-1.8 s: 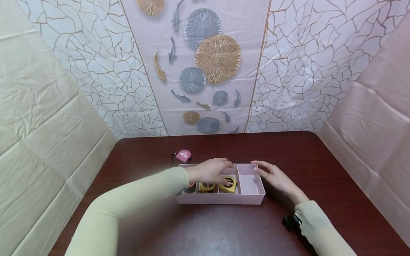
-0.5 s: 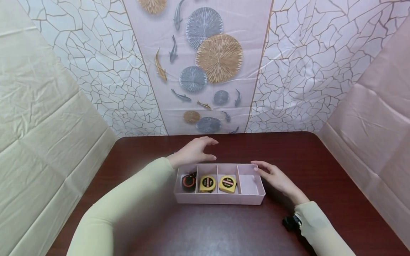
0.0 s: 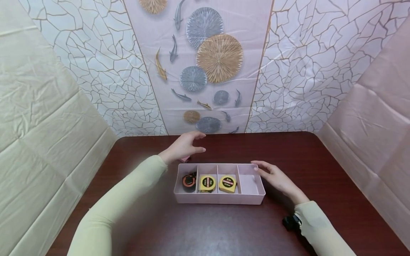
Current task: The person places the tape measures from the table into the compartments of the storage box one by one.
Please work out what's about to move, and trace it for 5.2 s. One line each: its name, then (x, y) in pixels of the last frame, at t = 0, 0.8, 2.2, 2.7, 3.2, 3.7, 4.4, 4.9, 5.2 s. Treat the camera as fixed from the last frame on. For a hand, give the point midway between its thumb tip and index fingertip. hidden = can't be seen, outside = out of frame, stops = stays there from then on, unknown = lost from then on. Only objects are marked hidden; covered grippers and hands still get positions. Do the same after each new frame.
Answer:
pink tape measure: (184, 158) (184, 158) (184, 158) (184, 154) (184, 155) (185, 156) (185, 156) (184, 151) (184, 148)
left hand: (210, 142) (198, 144) (189, 154) (189, 155) (187, 155) (186, 156) (188, 155) (188, 152) (187, 148)

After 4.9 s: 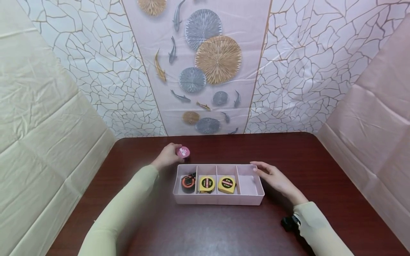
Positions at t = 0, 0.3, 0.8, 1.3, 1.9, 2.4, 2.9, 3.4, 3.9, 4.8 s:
pink tape measure: (183, 152) (183, 148) (181, 140) (179, 131) (178, 120) (178, 108) (179, 101) (188, 102) (203, 105) (230, 115)
left hand: (187, 153) (186, 149) (186, 141) (185, 133) (183, 121) (182, 109) (184, 103) (193, 104) (207, 107) (233, 116)

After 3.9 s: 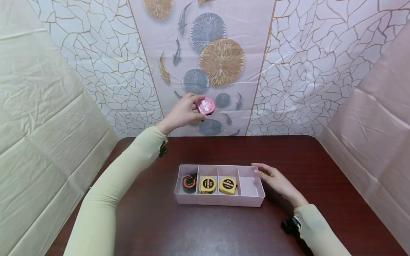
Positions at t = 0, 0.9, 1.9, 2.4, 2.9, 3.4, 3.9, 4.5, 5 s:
pink tape measure: (206, 106) (232, 116) (254, 138) (257, 153) (256, 165) (254, 169) (254, 174) stops
left hand: (210, 108) (236, 117) (256, 140) (259, 154) (259, 165) (257, 169) (258, 174) stops

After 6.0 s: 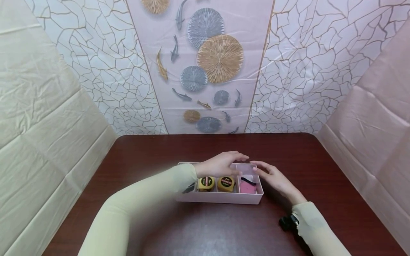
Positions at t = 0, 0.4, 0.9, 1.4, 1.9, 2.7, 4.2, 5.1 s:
left hand: (248, 165) (242, 159) (233, 153) (223, 147) (210, 142) (194, 148) (189, 163) (188, 163)

